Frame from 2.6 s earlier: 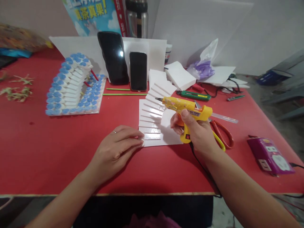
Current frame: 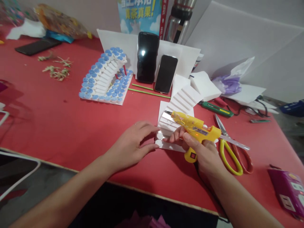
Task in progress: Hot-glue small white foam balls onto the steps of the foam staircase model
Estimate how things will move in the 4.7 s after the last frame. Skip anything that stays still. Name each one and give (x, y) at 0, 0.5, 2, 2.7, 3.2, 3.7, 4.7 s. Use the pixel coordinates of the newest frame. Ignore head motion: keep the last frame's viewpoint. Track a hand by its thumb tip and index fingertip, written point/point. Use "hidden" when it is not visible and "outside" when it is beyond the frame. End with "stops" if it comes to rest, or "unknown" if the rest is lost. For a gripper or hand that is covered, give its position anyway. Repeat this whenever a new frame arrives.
yellow hot glue gun: (194, 127) (194, 126) (285, 109) (292, 111) (244, 108) (208, 119) (202, 122)
small white foam ball: hidden hidden hidden hidden (169, 99) (165, 104) (166, 105)
left hand: (158, 145)/(161, 133) (158, 148)/(160, 133) (168, 140)/(176, 133) (219, 147)/(215, 146) (171, 101)/(167, 94) (167, 107)/(166, 101) (166, 109)/(165, 102)
right hand: (183, 133)/(179, 139) (184, 133)/(181, 137) (271, 107)/(254, 116) (278, 105)/(259, 114) (230, 110)/(212, 118) (199, 121)/(192, 140) (190, 125)/(189, 143)

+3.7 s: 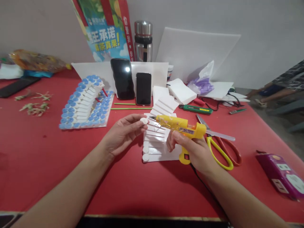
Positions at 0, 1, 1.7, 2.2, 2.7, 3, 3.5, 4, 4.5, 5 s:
yellow hot glue gun: (181, 127) (178, 130) (178, 130) (187, 125) (191, 122) (190, 123) (189, 122) (187, 124) stops
small white foam ball: (144, 120) (145, 120) (144, 120) (139, 121) (142, 140) (142, 141) stops
left hand: (145, 122)/(144, 117) (145, 124)/(144, 118) (145, 123)/(144, 117) (141, 125)/(139, 120) (144, 143)/(144, 139) (142, 144)/(142, 142) (141, 144)/(146, 139) (141, 144)/(145, 137) (140, 145)/(145, 139) (143, 144)/(144, 142)
right hand: (174, 131)/(174, 150) (168, 136)/(173, 153) (168, 136)/(173, 153) (176, 130)/(181, 148) (180, 126)/(184, 145) (181, 127)/(184, 146) (179, 127)/(184, 145) (177, 128)/(182, 147) (176, 129)/(181, 147) (175, 129)/(180, 147)

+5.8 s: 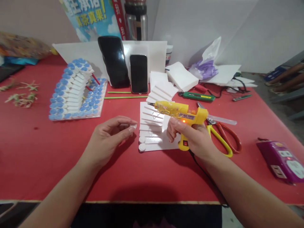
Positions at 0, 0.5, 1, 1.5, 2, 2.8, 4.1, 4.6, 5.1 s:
yellow hot glue gun: (182, 113) (182, 114) (182, 114) (182, 113) (182, 113) (181, 114) (184, 110) (206, 102) (205, 98)
small white foam ball: (133, 127) (135, 126) (137, 128) (141, 131) (143, 132) (141, 133) (141, 132) stops
left hand: (136, 129)/(134, 125) (136, 128)/(135, 122) (140, 128)/(138, 126) (144, 133)/(143, 131) (147, 133)/(144, 133) (141, 133)/(147, 133) (144, 131)/(140, 126) (139, 134)/(138, 120) (140, 133)/(137, 121)
right hand: (170, 119)/(175, 136) (170, 120)/(175, 137) (169, 120)/(175, 137) (170, 120)/(177, 139) (169, 120)/(177, 139) (168, 120)/(174, 137) (171, 116)/(175, 133) (189, 105)/(189, 124) (197, 106)/(198, 122)

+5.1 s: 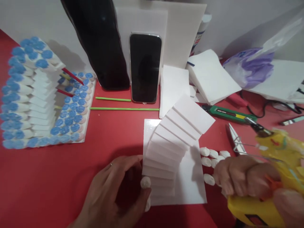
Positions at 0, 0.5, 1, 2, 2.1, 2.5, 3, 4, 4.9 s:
yellow hot glue gun: (286, 168) outside outside hidden hidden hidden hidden (217, 199) (214, 197)
small white foam ball: hidden hidden hidden hidden hidden hidden (187, 178) (148, 165) (147, 166)
left hand: (143, 182)/(140, 161) (143, 180)/(142, 160) (130, 173)/(138, 155) (176, 207)/(182, 193) (213, 210)/(215, 197) (210, 166)/(207, 164) (194, 190)/(187, 165) (151, 175)/(146, 153) (148, 177)/(144, 154)
right hand: (270, 189)/(254, 206) (271, 180)/(260, 201) (288, 185)/(268, 203) outside outside unknown

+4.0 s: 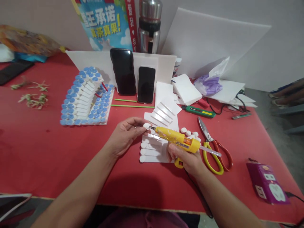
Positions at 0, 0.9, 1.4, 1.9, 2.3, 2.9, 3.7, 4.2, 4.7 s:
yellow hot glue gun: (179, 140) (178, 139) (187, 134) (189, 133) (188, 133) (188, 132) (177, 142) stops
small white foam ball: (147, 126) (146, 125) (142, 128) (144, 136) (144, 137) (140, 133) (139, 129) (142, 131) (144, 132)
left hand: (148, 128)/(146, 123) (147, 128)/(145, 122) (142, 130)/(141, 124) (145, 140)/(148, 133) (143, 141)/(149, 130) (142, 135)/(140, 133) (141, 132)/(140, 127) (144, 134)/(143, 127) (145, 134)/(143, 129)
right hand: (169, 144)/(171, 159) (169, 144)/(171, 159) (178, 138)/(181, 154) (179, 137)/(182, 153) (179, 136)/(181, 153) (179, 136)/(182, 151) (168, 148)/(163, 153) (167, 150)/(168, 160) (167, 149)/(169, 161)

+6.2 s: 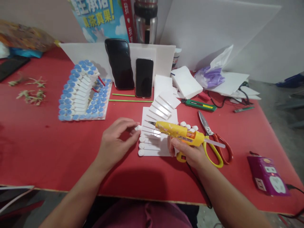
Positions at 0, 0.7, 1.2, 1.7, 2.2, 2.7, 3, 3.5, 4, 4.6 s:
yellow hot glue gun: (181, 133) (185, 129) stops
small white foam ball: (138, 128) (141, 131) (142, 133) (143, 132) stops
left hand: (140, 131)/(141, 126) (141, 134)/(142, 131) (143, 134)/(143, 132) (143, 129)/(141, 129) (145, 132)/(141, 131) (147, 132)/(142, 133) (147, 131)/(142, 132) (142, 128)/(140, 137) (147, 132)/(141, 138) (146, 131)/(141, 137)
right hand: (171, 139)/(172, 153) (175, 134)/(175, 148) (174, 133)/(175, 147) (174, 133)/(174, 146) (174, 133)/(174, 145) stops

